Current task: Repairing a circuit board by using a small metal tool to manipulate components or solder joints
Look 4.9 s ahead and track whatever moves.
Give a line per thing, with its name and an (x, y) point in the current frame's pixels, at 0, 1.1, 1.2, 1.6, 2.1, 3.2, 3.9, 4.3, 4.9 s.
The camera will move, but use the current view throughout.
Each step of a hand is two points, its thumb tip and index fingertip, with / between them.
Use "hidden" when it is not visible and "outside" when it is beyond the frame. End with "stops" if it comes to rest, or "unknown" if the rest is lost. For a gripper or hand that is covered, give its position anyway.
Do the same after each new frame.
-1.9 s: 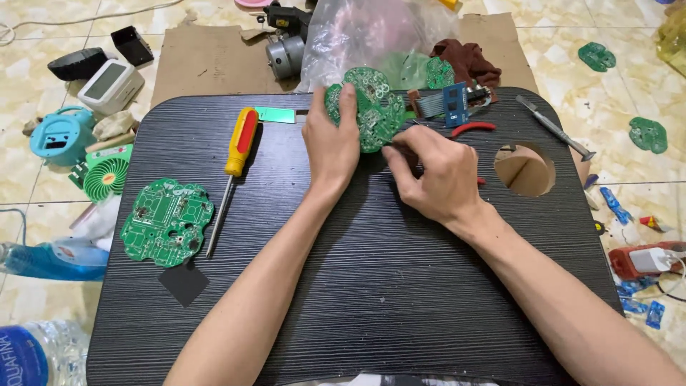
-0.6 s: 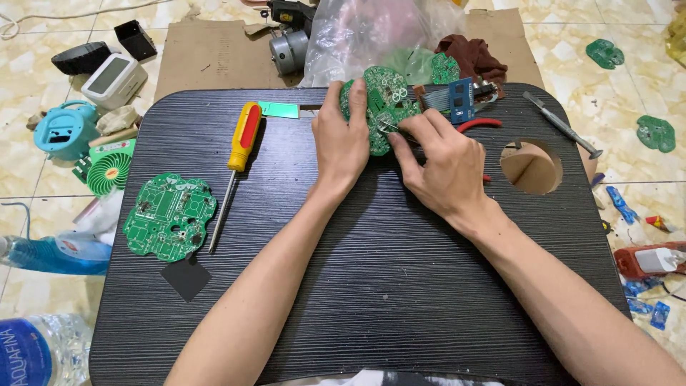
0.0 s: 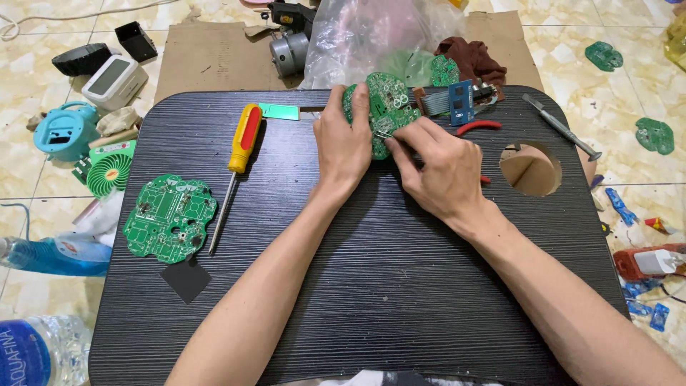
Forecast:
green flower-shaped circuit board: (383, 113) (380, 112) (380, 112) (379, 112) (379, 114) (370, 108) stops
left hand: (364, 84)/(349, 88) (361, 86)/(349, 87) (361, 85)/(348, 89) (360, 86)/(350, 90) (363, 87)/(352, 87) (347, 92)/(344, 99) (347, 92)/(341, 98) (345, 91)/(339, 96) (347, 86)/(340, 93)
right hand: (389, 139)/(393, 141) (386, 136)/(395, 140) (385, 135)/(396, 135) (381, 137)/(396, 139) (384, 137)/(397, 145) (382, 140)/(392, 150) (380, 141)/(388, 154) (382, 136)/(388, 148) (383, 135)/(387, 143)

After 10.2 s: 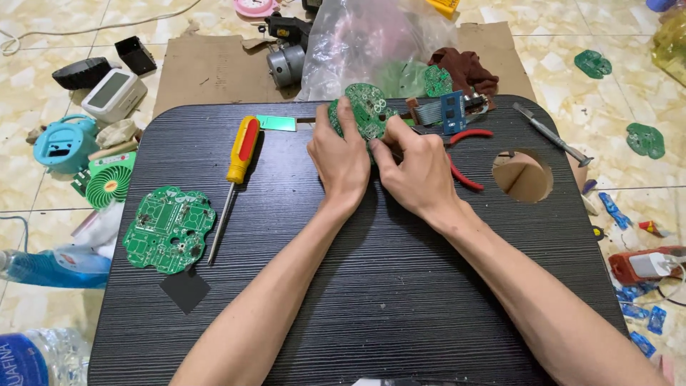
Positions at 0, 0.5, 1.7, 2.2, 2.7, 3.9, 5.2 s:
green flower-shaped circuit board: (363, 116) (364, 118) (361, 112) (373, 118) (373, 119) (375, 124) (381, 132)
left hand: (345, 100)/(339, 107) (350, 96)/(339, 102) (343, 96)/(336, 102) (361, 90)/(360, 95) (349, 87)/(352, 88) (354, 91)/(350, 94) (363, 98)/(362, 99)
right hand: (374, 144)/(385, 152) (375, 140)/(384, 149) (371, 145)/(383, 151) (380, 144)/(381, 141) (383, 141)/(387, 135) (376, 146)/(384, 147) (379, 155)/(395, 164)

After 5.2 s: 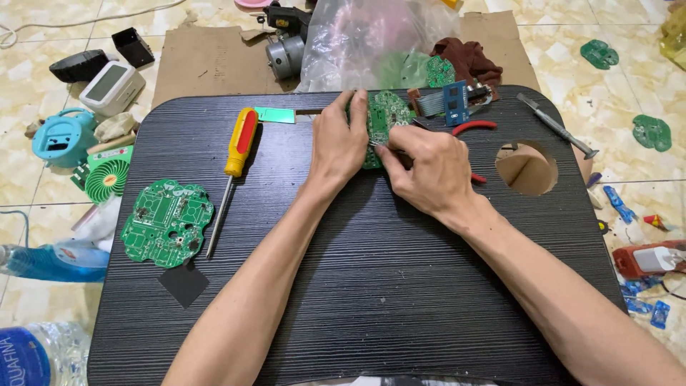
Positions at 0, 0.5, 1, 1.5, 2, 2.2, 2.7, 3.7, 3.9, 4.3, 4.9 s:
green flower-shaped circuit board: (383, 125) (382, 125) (373, 114) (369, 110) (367, 111) (368, 112) (366, 109) (373, 101) (371, 102) (372, 97) (376, 102)
thin metal tweezers: (376, 145) (378, 145) hidden hidden hidden hidden hidden (412, 119) (413, 119) (415, 143) (417, 146)
left hand: (363, 91)/(363, 92) (362, 90)/(361, 92) (346, 93)/(350, 96) (342, 92)/(346, 96) (339, 94)/(342, 96) (342, 91)/(345, 97) (336, 91)/(341, 97) (393, 114)/(354, 84) (380, 90)/(371, 93) (388, 104)/(368, 90) (399, 116)/(383, 97)
right hand: (381, 149)/(397, 158) (379, 147)/(396, 159) (379, 140)/(395, 156) (379, 139)/(391, 155) (375, 140)/(390, 156) (380, 136)/(396, 149) (373, 143)/(387, 156) (403, 118)/(415, 121) (406, 118)/(415, 117) (402, 122)/(409, 128) (400, 123)/(407, 132)

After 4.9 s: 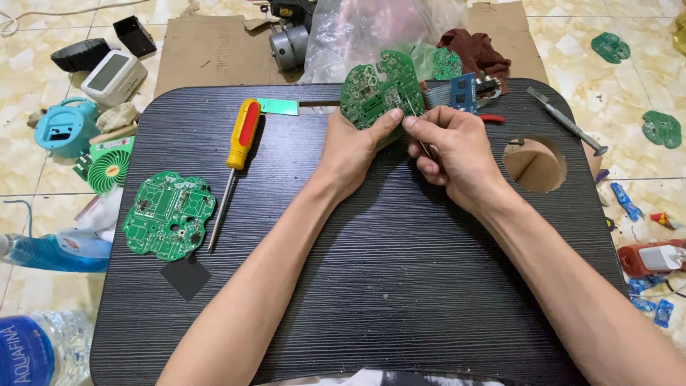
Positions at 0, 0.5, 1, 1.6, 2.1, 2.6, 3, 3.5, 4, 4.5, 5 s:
thin metal tweezers: (423, 142) (427, 139) (425, 137) (417, 115) (422, 141) (415, 141) (420, 145) (423, 148) (416, 144) (410, 116) (408, 117)
left hand: (405, 110)/(389, 90) (412, 115)/(401, 104) (410, 115)/(399, 108) (410, 111)/(394, 100) (405, 111)/(390, 99) (388, 113)/(371, 86) (400, 111)/(384, 80) (404, 113)/(397, 105) (405, 111)/(396, 109) (398, 107)/(384, 97) (401, 111)/(384, 92)

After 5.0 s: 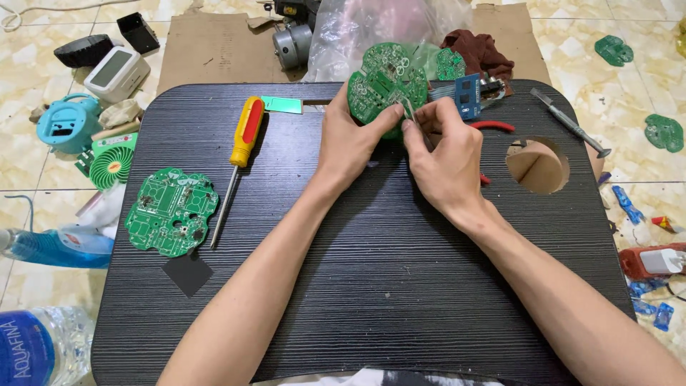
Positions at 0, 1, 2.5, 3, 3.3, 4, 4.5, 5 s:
green flower-shaped circuit board: (388, 88) (388, 89) (384, 87) (362, 84) (368, 93) (336, 90) (373, 94) (391, 115)
thin metal tweezers: (411, 114) (416, 109) (411, 109) (431, 148) (428, 139) (417, 120) (430, 151) (440, 148)
left hand: (403, 108)/(387, 88) (403, 107)/(386, 97) (399, 109)/(385, 98) (375, 83)/(334, 55) (366, 96)/(360, 84) (329, 96)/(325, 88) (368, 95)/(348, 61) (375, 84)/(384, 79)
right hand: (408, 124)/(412, 121) (413, 115)/(419, 114) (414, 113)/(414, 108) (414, 119)/(425, 114) (413, 122)/(406, 91) (425, 64)/(411, 75) (436, 98)/(425, 112) (418, 113)/(431, 117)

